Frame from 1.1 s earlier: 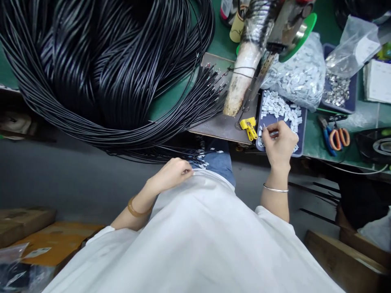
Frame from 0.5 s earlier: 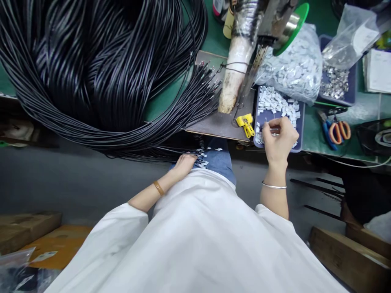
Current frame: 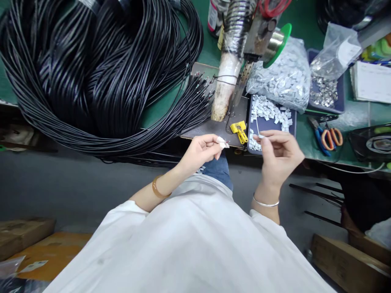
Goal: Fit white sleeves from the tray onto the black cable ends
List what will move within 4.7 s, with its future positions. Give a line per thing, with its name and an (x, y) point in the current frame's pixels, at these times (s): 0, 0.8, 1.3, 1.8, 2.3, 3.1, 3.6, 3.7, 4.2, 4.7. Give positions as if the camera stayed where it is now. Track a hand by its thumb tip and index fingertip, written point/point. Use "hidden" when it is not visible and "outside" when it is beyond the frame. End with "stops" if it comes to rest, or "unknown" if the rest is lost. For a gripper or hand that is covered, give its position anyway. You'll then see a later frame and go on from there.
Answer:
black cable with white end: (215, 143) (216, 142) (216, 143) (216, 144) (215, 143) (214, 133) (215, 129) (215, 129) (215, 130) (215, 134)
small white sleeve: (260, 137) (225, 136) (226, 137) (226, 138) (227, 136) (226, 132) (230, 126) (231, 126) (229, 129) (230, 131)
left hand: (229, 145)/(225, 149) (230, 144)/(225, 148) (231, 144)/(225, 145) (227, 144)/(226, 147) (229, 144)/(225, 146) (230, 134)/(225, 137) (224, 129)/(226, 131) (224, 129)/(225, 130) (224, 132)/(226, 133) (224, 135)/(223, 137)
right hand: (263, 137)/(263, 141) (229, 141)/(228, 141) (229, 142)/(228, 142) (230, 143)/(229, 143) (231, 143)/(229, 141) (230, 141)/(229, 141) (230, 135)/(229, 134) (230, 135)/(228, 136) (228, 135)/(228, 137) (245, 135)/(247, 131)

